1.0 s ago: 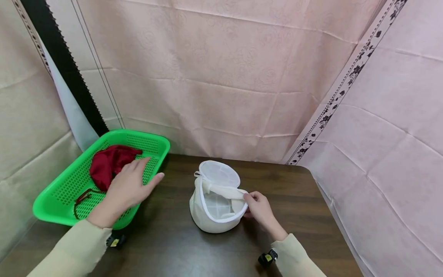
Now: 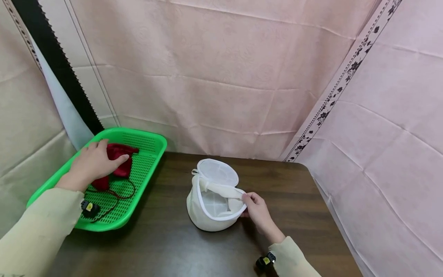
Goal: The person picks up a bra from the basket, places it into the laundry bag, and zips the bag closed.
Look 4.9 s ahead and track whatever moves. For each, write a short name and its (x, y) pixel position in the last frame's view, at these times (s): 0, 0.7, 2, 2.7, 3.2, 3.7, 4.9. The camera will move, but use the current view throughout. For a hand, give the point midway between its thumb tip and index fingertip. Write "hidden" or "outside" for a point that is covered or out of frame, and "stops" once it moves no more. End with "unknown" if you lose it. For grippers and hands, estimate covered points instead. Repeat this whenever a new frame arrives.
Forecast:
red satin bra: (118, 159) (121, 159) (121, 164) (129, 153) (133, 142) (145, 133) (184, 104)
left hand: (115, 149) (110, 158) (102, 166) (113, 150) (119, 137) (128, 122) (164, 96)

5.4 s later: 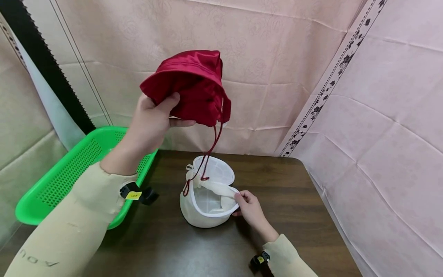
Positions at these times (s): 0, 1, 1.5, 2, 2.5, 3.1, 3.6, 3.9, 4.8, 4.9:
red satin bra: (191, 86) (206, 99) (214, 120) (213, 149) (208, 167) (213, 188) (216, 198) (213, 198) (206, 196) (206, 196)
left hand: (179, 87) (195, 101) (196, 115) (200, 138) (198, 156) (207, 175) (206, 193) (203, 198) (191, 180) (184, 181)

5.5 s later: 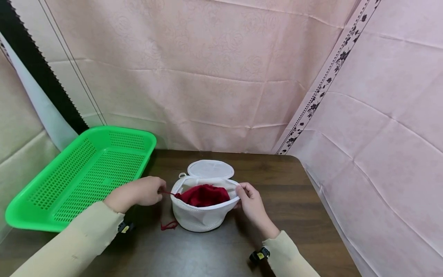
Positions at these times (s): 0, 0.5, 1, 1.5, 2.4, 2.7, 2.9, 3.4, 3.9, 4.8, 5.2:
red satin bra: (204, 195) (204, 195) (203, 196) (203, 196) (203, 196) (206, 197) (215, 197) (217, 196) (203, 197) stops
left hand: (162, 195) (157, 190) (158, 171) (164, 154) (199, 167) (206, 181) (207, 195) (204, 199) (204, 183) (187, 168) (189, 172)

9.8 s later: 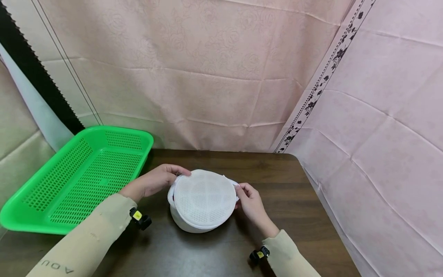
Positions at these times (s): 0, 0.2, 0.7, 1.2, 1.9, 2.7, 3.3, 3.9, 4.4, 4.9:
left hand: (182, 178) (183, 176) (191, 175) (192, 176) (192, 177) (192, 176) (190, 175) (184, 169) (181, 166) (179, 169)
right hand: (233, 189) (233, 189) (232, 188) (231, 181) (223, 178) (225, 181) (226, 183) (228, 183) (228, 184) (231, 180)

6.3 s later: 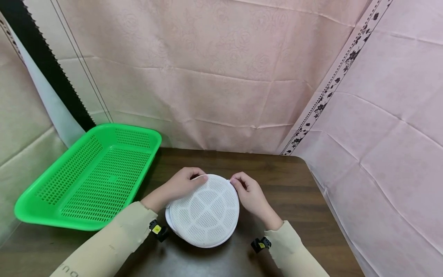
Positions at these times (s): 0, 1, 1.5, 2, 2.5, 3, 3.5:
left hand: (207, 179) (203, 178) (201, 178) (201, 177) (200, 177) (198, 174) (197, 172)

